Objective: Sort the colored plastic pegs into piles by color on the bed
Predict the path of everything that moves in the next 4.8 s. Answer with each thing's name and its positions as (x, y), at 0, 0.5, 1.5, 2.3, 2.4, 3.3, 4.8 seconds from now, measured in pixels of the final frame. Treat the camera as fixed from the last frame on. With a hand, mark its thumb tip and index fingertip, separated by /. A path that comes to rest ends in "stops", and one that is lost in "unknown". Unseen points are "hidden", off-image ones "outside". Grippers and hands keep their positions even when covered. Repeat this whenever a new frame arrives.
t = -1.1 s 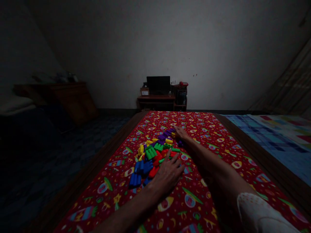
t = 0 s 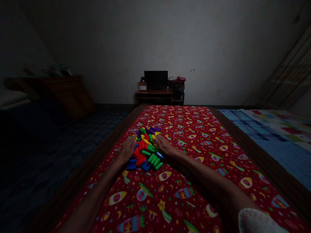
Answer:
pile of colored plastic pegs: (145, 150) (148, 149) (149, 147) (153, 151) stops
left hand: (135, 143)/(138, 138) (150, 159)/(151, 146) (155, 144)/(157, 135) (153, 139)/(151, 141) (153, 127)/(151, 132) (150, 148)/(154, 145) (130, 143)/(132, 137)
right hand: (154, 139)/(150, 140) (211, 147)/(207, 146) (216, 152)/(212, 149) (216, 152)/(212, 149) (216, 152)/(212, 149) (216, 152)/(212, 149) (190, 175)/(184, 161)

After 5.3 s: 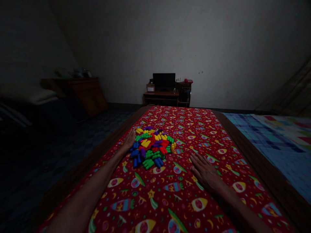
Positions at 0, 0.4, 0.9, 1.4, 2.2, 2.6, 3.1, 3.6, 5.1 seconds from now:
pile of colored plastic pegs: (151, 147) (160, 149) (171, 151) (172, 151) (179, 151) (182, 151) (181, 146) stops
left hand: (135, 131)/(137, 129) (164, 130)/(166, 130) (166, 133)/(168, 128) (166, 173)/(164, 144) unknown
right hand: (192, 169)/(188, 157) (192, 169)/(188, 157) (191, 168)/(189, 159) (192, 168)/(189, 160) (200, 161)/(201, 168) (201, 161)/(201, 168) (201, 161)/(200, 166) (204, 146)/(203, 140) (206, 144)/(202, 145)

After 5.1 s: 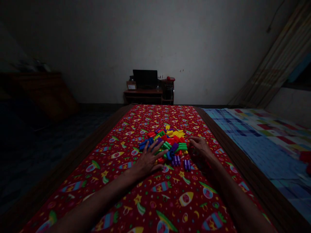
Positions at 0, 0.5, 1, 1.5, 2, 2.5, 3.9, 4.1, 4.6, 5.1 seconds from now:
yellow plastic peg: hidden hidden (188, 128) (194, 122) (197, 124) stops
yellow plastic peg: hidden hidden (176, 135) (176, 135) (181, 129) (204, 127) hidden (204, 125) stops
yellow plastic peg: hidden hidden (180, 138) (180, 138) (180, 138) (180, 138) (203, 124) (208, 131) stops
yellow plastic peg: hidden hidden (169, 132) (169, 132) (169, 132) (169, 132) (169, 132) (169, 132) (181, 124) (195, 129)
left hand: (162, 165)/(167, 152) (139, 134)/(142, 132) (141, 135)/(145, 137) (142, 135)/(145, 138) stops
right hand: (190, 140)/(187, 141) (187, 134)/(184, 131) (190, 129)/(189, 130) (194, 126)/(192, 126) (182, 129)/(180, 130) (205, 128)/(205, 129) (201, 122)/(200, 122) (176, 130)/(172, 125) (184, 124)/(183, 127) (193, 125)/(193, 124)

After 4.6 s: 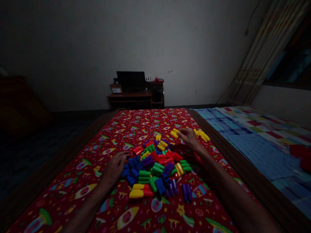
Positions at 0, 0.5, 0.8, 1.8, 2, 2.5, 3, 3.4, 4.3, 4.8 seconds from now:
pile of colored plastic pegs: (155, 168) (155, 168) (155, 168) (155, 168) (155, 168) (155, 168) (155, 168) (143, 179) (147, 177) (147, 177)
yellow plastic peg: (175, 133) (191, 137) (199, 139) (199, 139) (199, 139) hidden hidden hidden hidden hidden
yellow plastic peg: (162, 146) (162, 146) (160, 146) (200, 134) (200, 134) hidden hidden hidden hidden hidden
yellow plastic peg: (158, 138) (158, 138) (158, 138) (158, 136) (162, 133) (200, 132) (200, 136) (200, 136) hidden hidden
yellow plastic peg: (179, 169) (179, 169) (179, 169) (179, 169) (179, 169) (179, 169) (179, 169) (183, 159) (189, 143) (190, 138)
left hand: (126, 156)/(130, 157) (126, 156)/(131, 156) (126, 156)/(131, 157) (126, 156)/(131, 156) (126, 156)/(131, 157) (126, 156)/(131, 157) (125, 155)/(131, 154) (121, 154)/(128, 149) (124, 155)/(131, 154) (124, 155)/(131, 155)
right hand: (178, 133)/(177, 136) (189, 132)/(188, 131) (163, 146)/(161, 145) (159, 139)/(156, 138) (167, 134)/(163, 130) (200, 128)/(198, 127) (180, 152)/(175, 146) (158, 154)/(153, 146) (191, 147)/(188, 140) (191, 137)/(188, 136)

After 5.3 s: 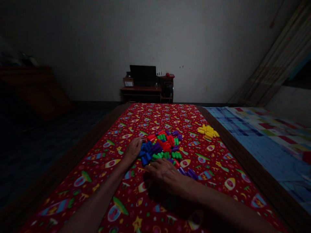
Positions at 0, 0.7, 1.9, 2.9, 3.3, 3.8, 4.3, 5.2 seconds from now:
pile of colored plastic pegs: (163, 153) (163, 153) (163, 153) (169, 156) (169, 157) (168, 158) stops
yellow plastic peg: (148, 166) (210, 131) (209, 131) hidden hidden hidden hidden hidden
left hand: (142, 140)/(146, 141) (142, 140)/(145, 142) (142, 140)/(146, 142) (153, 146)/(157, 146) (155, 158)/(161, 156) (160, 159)/(162, 154) (157, 157)/(154, 156) (157, 146)/(159, 146)
right hand: (153, 178)/(147, 175) (213, 127)/(212, 126) unknown

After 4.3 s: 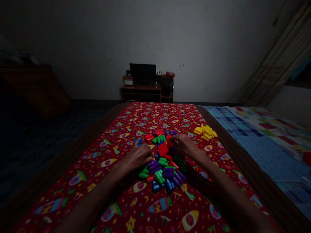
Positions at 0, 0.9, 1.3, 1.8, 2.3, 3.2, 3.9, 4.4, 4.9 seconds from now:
yellow plastic peg: hidden (194, 122) (205, 127) (208, 142) (208, 142) (208, 142) (215, 143) (210, 131) (208, 132)
yellow plastic peg: hidden (166, 143) (166, 143) (166, 143) (165, 142) (209, 128) (206, 129) stops
left hand: (153, 157)/(151, 155) (153, 146)/(156, 145) (153, 145)/(155, 145) (138, 138)/(142, 138) (139, 139)/(142, 139) (139, 139)/(142, 141) (139, 139)/(142, 140) (139, 139)/(142, 140) (133, 137)/(137, 136)
right hand: (173, 143)/(170, 145) (195, 124)/(192, 123) (205, 127)/(206, 126) (182, 133)/(179, 134) (166, 145)/(167, 143) (210, 124)/(210, 126) (213, 144)/(215, 141) (213, 126)/(212, 127) (211, 123)/(210, 124)

